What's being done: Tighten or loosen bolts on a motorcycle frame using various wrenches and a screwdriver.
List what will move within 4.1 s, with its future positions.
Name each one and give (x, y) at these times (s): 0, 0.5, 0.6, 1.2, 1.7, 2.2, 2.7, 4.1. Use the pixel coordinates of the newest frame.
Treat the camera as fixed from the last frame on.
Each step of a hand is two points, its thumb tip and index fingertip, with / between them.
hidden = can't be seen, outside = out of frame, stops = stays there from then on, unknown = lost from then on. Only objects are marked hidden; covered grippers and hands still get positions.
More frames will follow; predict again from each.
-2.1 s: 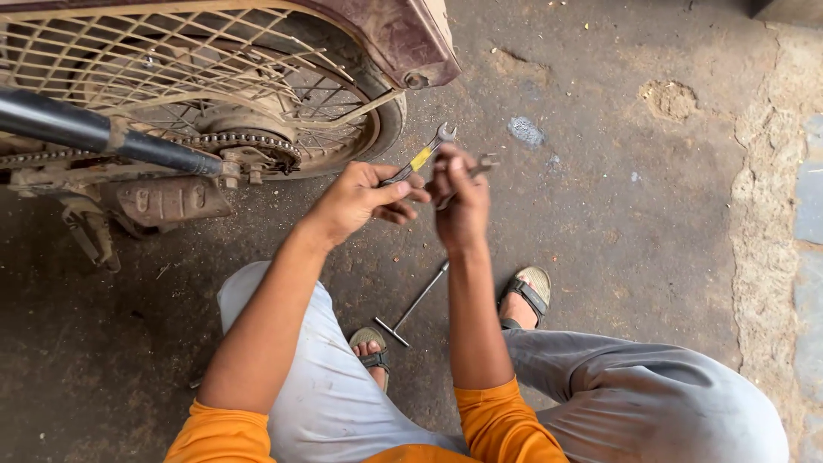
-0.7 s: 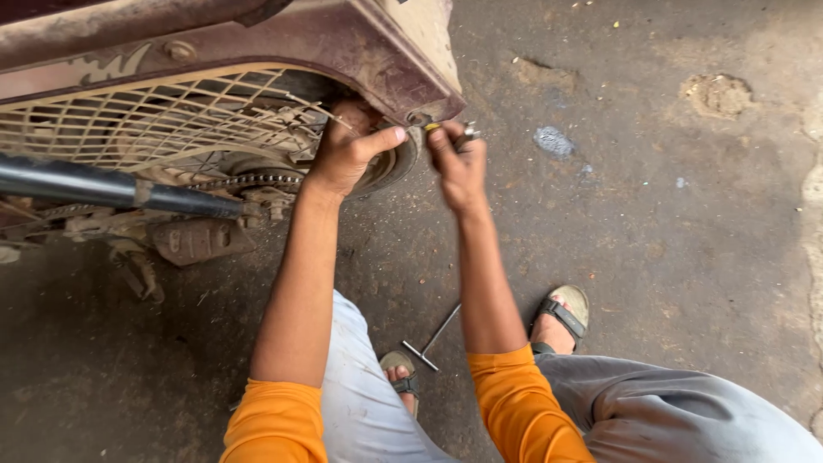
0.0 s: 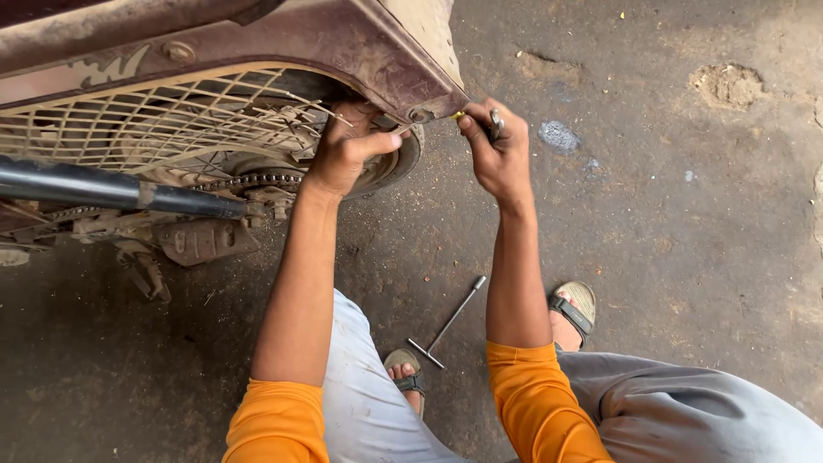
open-end wrench with yellow band: (459, 116) (472, 175) (467, 175) hidden hidden (453, 125) (450, 114) (461, 118)
plain silver open-end wrench: (494, 123) (500, 187) (493, 186) (494, 108) (492, 118) (458, 209) (417, 135) (426, 130)
left hand: (391, 139)/(403, 121) (404, 107)/(408, 96) (409, 108)/(414, 102) (408, 106)/(410, 94) (409, 112)/(412, 98) (406, 117)/(404, 113) (403, 108)/(412, 111) (413, 101)/(415, 109)
right hand: (461, 117)/(460, 113) (474, 176)/(466, 180) (471, 177)/(463, 181) (456, 109)/(461, 118) (452, 116)/(446, 110) (469, 197)/(454, 210) (422, 134)/(405, 141) (430, 125)/(412, 144)

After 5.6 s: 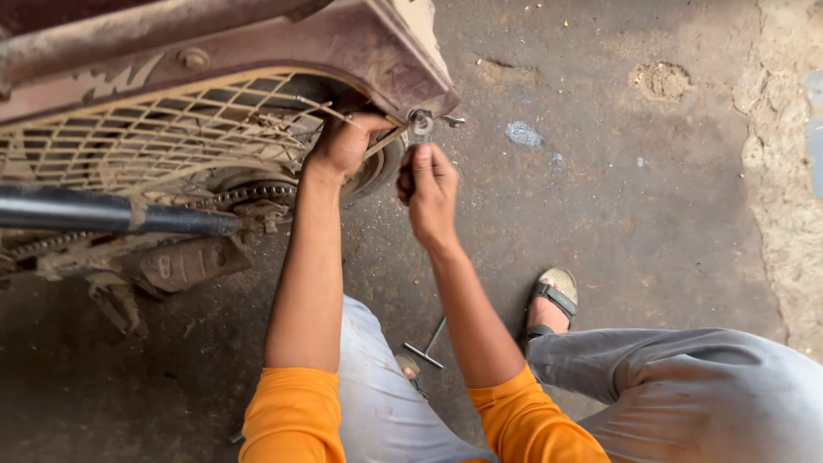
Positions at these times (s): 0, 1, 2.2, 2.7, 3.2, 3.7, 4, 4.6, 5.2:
open-end wrench with yellow band: (444, 118) (445, 119) (449, 116) (455, 118) (461, 116) (466, 115) (463, 113) stops
plain silver open-end wrench: (417, 144) (399, 138) (482, 91) (412, 147) (389, 143) (418, 139) (451, 128) (456, 125) (410, 151)
left hand: (394, 118)/(401, 123) (390, 114)/(376, 145) (387, 125)/(390, 120) (383, 131)/(385, 123) (365, 128)/(370, 117) (365, 108)/(378, 105) (362, 107)/(370, 110) (372, 116)/(372, 120) (364, 108)/(377, 106)
right hand: (423, 148)/(407, 168) (413, 134)/(374, 155) (467, 102)/(492, 123) (418, 157)/(394, 174) (404, 142)/(365, 153) (414, 148)/(394, 169) (448, 140)/(471, 145) (474, 122)/(484, 125) (416, 156)/(403, 160)

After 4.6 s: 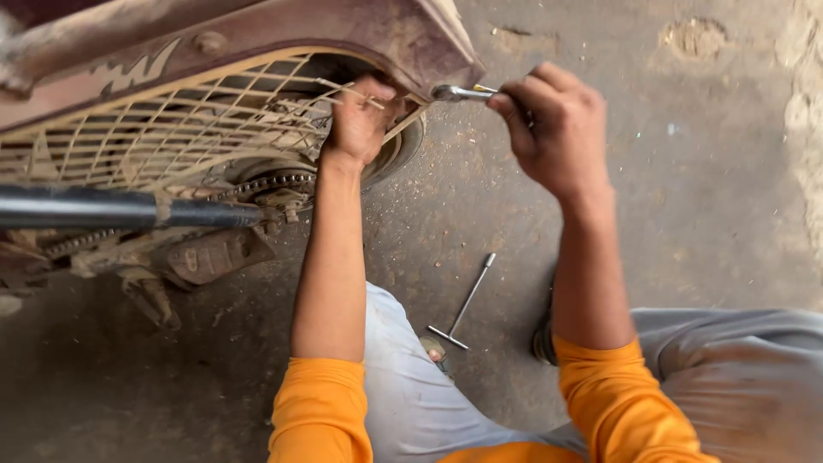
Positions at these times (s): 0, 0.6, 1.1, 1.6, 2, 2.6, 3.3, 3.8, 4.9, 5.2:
open-end wrench with yellow band: (478, 87) (478, 87) (485, 84) (481, 92) (475, 94) (489, 97) (495, 92) (474, 96) (446, 110) (438, 114)
plain silver open-end wrench: (477, 95) (427, 127) (451, 116) (467, 76) (455, 135) (435, 129) (543, 45) (501, 111) (493, 130) (475, 155)
left hand: (385, 92)/(385, 96) (376, 84)/(390, 81) (387, 92)/(387, 98) (385, 90)/(392, 92) (380, 93)/(382, 99) (392, 97)/(402, 106) (403, 99)/(402, 103) (414, 101)/(426, 86) (429, 99)/(430, 99) (426, 103)/(428, 109)
right hand: (497, 92)/(508, 94) (433, 132)/(419, 138) (450, 124)/(444, 125) (478, 63)/(492, 61) (460, 141)/(449, 153) (432, 135)/(415, 147) (549, 52)/(568, 56) (491, 104)/(489, 94) (471, 133)/(461, 147) (483, 163)/(465, 183)

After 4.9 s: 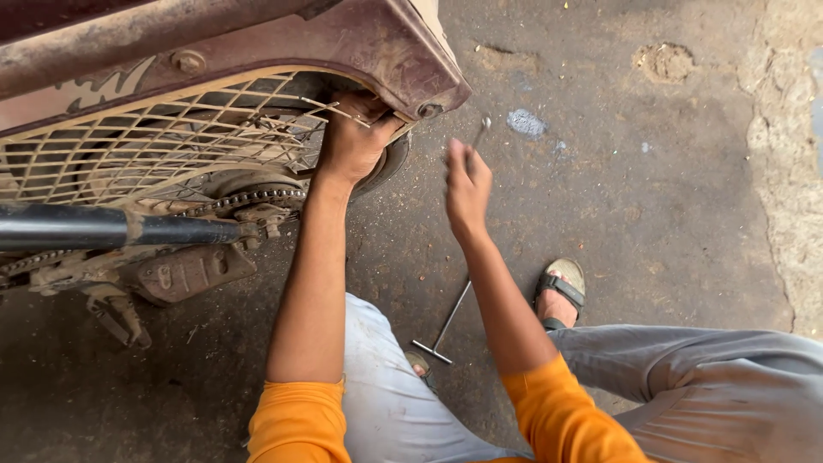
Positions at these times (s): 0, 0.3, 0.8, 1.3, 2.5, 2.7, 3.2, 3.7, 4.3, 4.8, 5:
plain silver open-end wrench: (476, 141) (458, 167) (425, 137) (422, 136) (423, 137) (425, 136) (428, 138) (421, 133) (440, 121) (455, 97) (521, 77)
left hand: (411, 112)/(412, 112) (408, 116)/(411, 122) (417, 139)/(423, 120) (402, 143)/(426, 119) (436, 152)/(445, 128) (441, 148)/(446, 130) (437, 148)/(440, 129) (442, 135)/(438, 134) (453, 135)/(442, 126) (451, 144)/(422, 135) (434, 144)/(424, 131)
right hand: (455, 144)/(445, 157) (466, 175)/(448, 195) (430, 151)/(410, 168) (419, 143)/(393, 152) (417, 149)/(420, 175) (414, 153)/(417, 180) (416, 147)/(464, 118) (410, 148)/(430, 124) (447, 140)/(443, 129) (506, 48)/(542, 67) (530, 99)/(521, 108)

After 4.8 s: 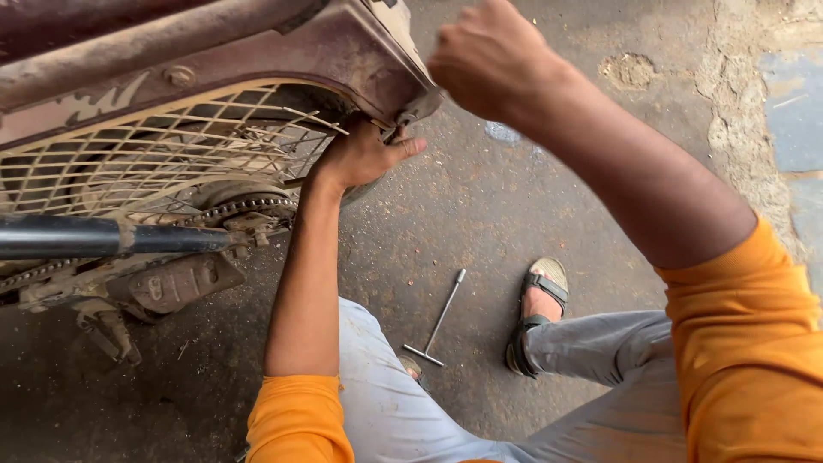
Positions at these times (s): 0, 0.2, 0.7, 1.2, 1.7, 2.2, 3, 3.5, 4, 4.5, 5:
plain silver open-end wrench: (423, 104) (481, 84) (416, 156) (405, 139) (432, 103) (420, 178) (366, 164) (391, 173) (432, 130) (380, 178) (370, 169)
left hand: (423, 148)/(397, 142) (407, 148)/(398, 137) (387, 142)/(398, 134) (397, 144)/(400, 139) (398, 140)/(393, 139) (384, 169)/(386, 162) (302, 148)/(320, 175) (327, 153)/(352, 138) (359, 165)/(372, 142) (348, 163)/(363, 136) (301, 148)/(322, 148)
right hand: (465, 59)/(498, 73) (491, 103)/(484, 112) (418, 161)/(407, 171) (406, 143)/(393, 160) (442, 97)/(451, 91) (429, 172)/(420, 183) (377, 162)/(340, 173) (394, 173)/(387, 191) (446, 121)/(472, 116) (383, 189)/(369, 197) (371, 175)/(347, 192)

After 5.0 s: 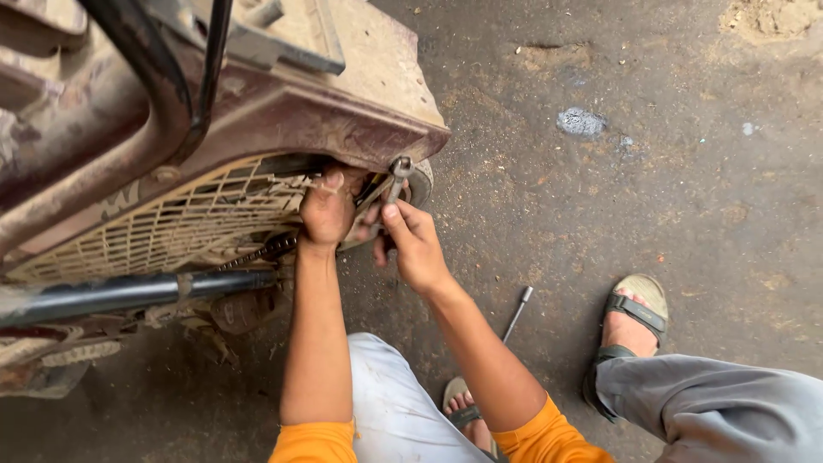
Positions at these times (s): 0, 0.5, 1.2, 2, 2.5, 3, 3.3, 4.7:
open-end wrench with yellow band: hidden hidden hidden (404, 188) (387, 179) (394, 175) (397, 172) (401, 162)
plain silver open-end wrench: (391, 197) (363, 188) (366, 172) (423, 198) (476, 159) (409, 196) (413, 188) (389, 192)
left hand: (332, 174)/(356, 170) (329, 250)/(314, 196) (356, 209)/(335, 176) (345, 166)/(389, 171) (360, 164)/(402, 175) (367, 156)/(403, 162) (373, 161)/(411, 174) (370, 161)/(388, 179)
right hand: (389, 204)/(369, 221) (366, 192)/(331, 200) (378, 167)/(351, 153) (417, 214)/(407, 235) (489, 172)/(499, 165) (410, 200)/(396, 215) (410, 196)/(398, 210) (409, 182)/(380, 191)

